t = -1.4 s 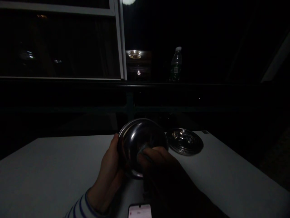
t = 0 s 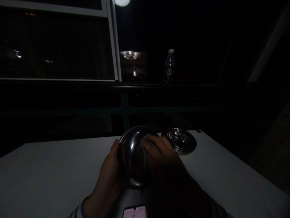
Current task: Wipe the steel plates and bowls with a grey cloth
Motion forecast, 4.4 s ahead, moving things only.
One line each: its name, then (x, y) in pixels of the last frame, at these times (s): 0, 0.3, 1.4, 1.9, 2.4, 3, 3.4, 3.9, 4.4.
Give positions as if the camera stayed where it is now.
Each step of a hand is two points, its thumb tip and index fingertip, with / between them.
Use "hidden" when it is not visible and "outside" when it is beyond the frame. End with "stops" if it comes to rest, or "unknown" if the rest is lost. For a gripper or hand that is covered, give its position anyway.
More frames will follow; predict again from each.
steel bowl: (140, 157) (141, 158) (137, 148) (130, 145) (129, 146) (137, 154) (137, 154) (135, 152) (138, 155)
grey cloth: (149, 149) (144, 155) (135, 153) (150, 144) (148, 147) (154, 144) (154, 143) (156, 145) (151, 148)
left hand: (121, 143)/(129, 146) (124, 144)/(131, 150) (113, 139)/(119, 140) (109, 139)/(116, 137) (109, 140)/(114, 137) (118, 141)/(124, 141) (117, 141)/(123, 141) (118, 141)/(123, 143) (120, 142)/(127, 143)
right hand: (142, 158)/(138, 147) (137, 164)/(133, 153) (142, 171)/(131, 159) (150, 158)/(142, 149) (149, 159)/(142, 150) (155, 149)/(147, 139) (155, 149)/(147, 140) (156, 150)/(148, 141) (151, 154)/(144, 144)

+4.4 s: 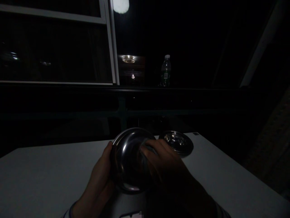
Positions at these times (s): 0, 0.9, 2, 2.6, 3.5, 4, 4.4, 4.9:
grey cloth: (148, 153) (143, 156) (138, 163) (166, 153) (149, 145) (131, 156) (129, 162) (131, 159)
left hand: (117, 146)/(124, 147) (118, 146)/(126, 149) (117, 146)/(123, 151) (117, 143)/(124, 142) (114, 144)/(120, 145) (112, 144)/(118, 146) (111, 143)/(117, 146) (114, 145)/(120, 149)
right hand: (147, 158)/(141, 148) (140, 162)/(135, 151) (135, 168)/(130, 157) (169, 141)/(163, 137) (154, 155)/(145, 146) (139, 170)/(132, 162) (135, 176)/(128, 171) (134, 176)/(129, 171)

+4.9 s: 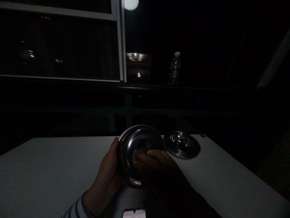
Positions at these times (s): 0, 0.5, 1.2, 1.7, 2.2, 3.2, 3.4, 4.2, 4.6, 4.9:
steel bowl: (142, 156) (140, 155) (142, 160) (142, 162) (143, 162) (140, 161) (139, 158) (134, 148) (136, 150) (136, 151)
grey cloth: (137, 156) (137, 158) (137, 158) (146, 144) (148, 157) (142, 161) (142, 160) (146, 149) (140, 155) (146, 146)
left hand: (120, 140)/(126, 145) (121, 142)/(126, 146) (123, 141)/(129, 148) (126, 144)/(133, 150) (127, 143)/(133, 149) (122, 144)/(129, 147) (121, 143)/(126, 146) (114, 137)/(121, 135) (116, 138)/(124, 138) (116, 139)/(123, 139)
right hand: (140, 173)/(134, 167) (139, 173)/(136, 169) (141, 168)/(138, 164) (143, 160)/(138, 151) (135, 171)/(130, 158) (129, 180)/(123, 169) (132, 180)/(123, 170) (151, 165)/(143, 157) (146, 173)/(134, 163) (149, 162)/(142, 152)

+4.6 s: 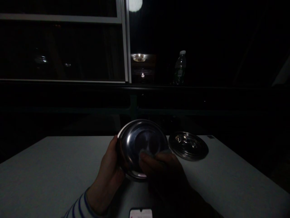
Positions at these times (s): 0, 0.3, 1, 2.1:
steel bowl: (143, 150) (142, 150) (145, 154) (146, 156)
grey cloth: (147, 155) (152, 146) (144, 154) (151, 147)
left hand: (123, 137)/(131, 138) (122, 139)/(129, 139) (125, 139)/(133, 143) (128, 140)/(133, 145)
right hand: (153, 173)/(141, 162) (156, 162)/(149, 152) (150, 171)/(140, 159) (152, 162)/(145, 152)

